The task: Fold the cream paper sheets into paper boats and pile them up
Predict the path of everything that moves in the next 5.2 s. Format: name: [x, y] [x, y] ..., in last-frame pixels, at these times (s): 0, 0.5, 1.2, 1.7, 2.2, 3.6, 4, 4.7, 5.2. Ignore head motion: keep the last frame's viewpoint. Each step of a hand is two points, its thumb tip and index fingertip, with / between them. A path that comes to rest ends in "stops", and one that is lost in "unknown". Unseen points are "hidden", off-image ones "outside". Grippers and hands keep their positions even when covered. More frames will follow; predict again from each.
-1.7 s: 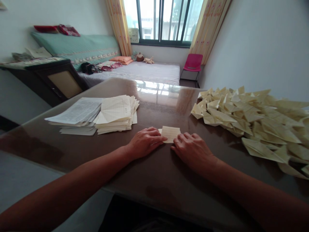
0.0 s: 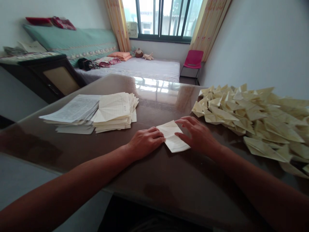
left hand: [163, 142]/[166, 141] [162, 146]/[166, 144] [160, 146]/[164, 145] [161, 146]/[164, 144] [163, 148]/[169, 143] [163, 149]/[172, 145] [163, 149]/[173, 144] [163, 147]/[171, 142] [159, 146]/[165, 143]
right hand: [177, 136]/[175, 125] [179, 150]/[177, 149] [175, 138]/[183, 143] [175, 137]/[181, 140] [175, 137]/[181, 140] [184, 151]/[176, 143] [190, 154]/[187, 155] [185, 145]/[181, 145] [180, 135]/[179, 136]

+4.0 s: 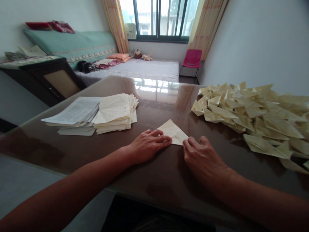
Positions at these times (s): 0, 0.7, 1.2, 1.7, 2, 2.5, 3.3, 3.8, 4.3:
cream lined paper sheet: [172, 133] [171, 132] [168, 137] [171, 143] stops
left hand: [164, 148]/[173, 143] [163, 146]/[171, 142] [160, 145]/[165, 142] [169, 160]/[172, 156] [168, 149]/[162, 152] [167, 147]/[161, 147] [167, 146]/[167, 141] [165, 145]/[167, 139] [165, 146]/[169, 135]
right hand: [190, 153]/[187, 154] [185, 144]/[181, 144] [180, 135]/[180, 135] [178, 145]/[174, 146] [179, 147]/[177, 149] [182, 146]/[177, 144] [180, 155]/[170, 148] [178, 145]/[168, 140] [175, 142]/[169, 137]

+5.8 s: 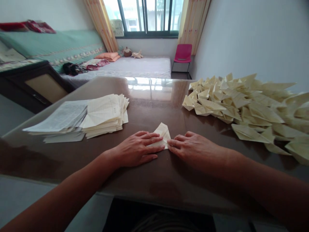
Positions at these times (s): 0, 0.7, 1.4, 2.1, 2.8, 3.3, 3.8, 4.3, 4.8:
cream lined paper sheet: [163, 137] [161, 138] [160, 139] [161, 140] [165, 145] [164, 140] [165, 136] stops
left hand: [157, 157]/[165, 149] [152, 157]/[159, 153] [155, 158]/[149, 157] [157, 152]/[160, 136] [153, 139]/[161, 132] [162, 156]/[163, 141] [158, 146]/[161, 140] [157, 144]/[159, 141] [161, 138]/[160, 140]
right hand: [178, 156]/[169, 152] [177, 157]/[170, 154] [168, 136]/[167, 129] [165, 139]/[163, 124] [166, 139]/[157, 135] [167, 133]/[162, 135] [173, 144]/[164, 135] [168, 146]/[164, 134] [172, 135]/[168, 136]

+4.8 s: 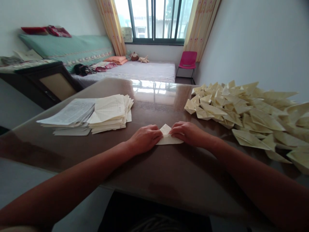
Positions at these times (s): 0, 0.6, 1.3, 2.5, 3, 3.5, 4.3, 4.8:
left hand: [162, 137]/[161, 140] [160, 133]/[163, 130] [168, 145]/[171, 138] [160, 140]/[157, 138] [158, 142]/[164, 137] [158, 140]/[162, 137] [159, 140]/[160, 139] [159, 139]/[159, 140]
right hand: [172, 135]/[169, 136] [174, 131]/[176, 132] [174, 131]/[177, 132] [184, 145]/[181, 143] [178, 146]/[169, 138] [182, 141]/[182, 141] [174, 136]/[180, 135] [175, 136]/[179, 136]

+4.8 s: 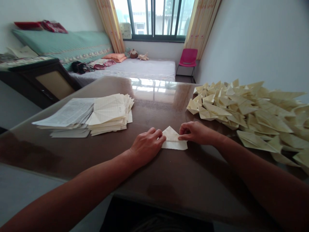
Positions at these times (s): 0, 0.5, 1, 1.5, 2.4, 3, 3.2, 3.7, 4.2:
cream lined paper sheet: [172, 139] [172, 138] [184, 115] [170, 137] [166, 134] [164, 132] [164, 132] [164, 132] [167, 130]
left hand: [162, 141]/[162, 142] [162, 141]/[161, 141] [164, 140]/[165, 139] [168, 143]/[168, 138] [157, 142]/[156, 143] [159, 134]/[152, 139] [159, 134]/[152, 138] [159, 135]/[153, 137] [163, 141]/[167, 137]
right hand: [178, 138]/[182, 138] [178, 133]/[181, 133] [187, 115]/[185, 112] [170, 139]/[164, 126] [176, 138]/[174, 138] [174, 130]/[174, 130] [173, 129]/[175, 130] [172, 128]/[175, 128] [174, 127]/[172, 126]

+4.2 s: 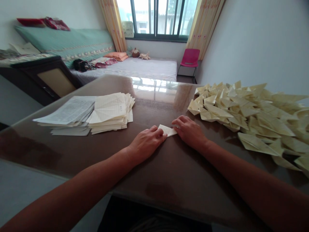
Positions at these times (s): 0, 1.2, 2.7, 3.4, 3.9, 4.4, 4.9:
left hand: [163, 141]/[167, 137] [160, 142]/[166, 138] [163, 139]/[163, 140] [164, 140]/[163, 143] [163, 140]/[162, 141] [164, 138]/[169, 133] [165, 140]/[168, 137]
right hand: [175, 128]/[173, 127] [177, 139]/[172, 133] [179, 140]/[180, 129] [179, 140]/[180, 133] [178, 137]/[177, 138] [176, 132]/[175, 135] [175, 132]/[175, 132]

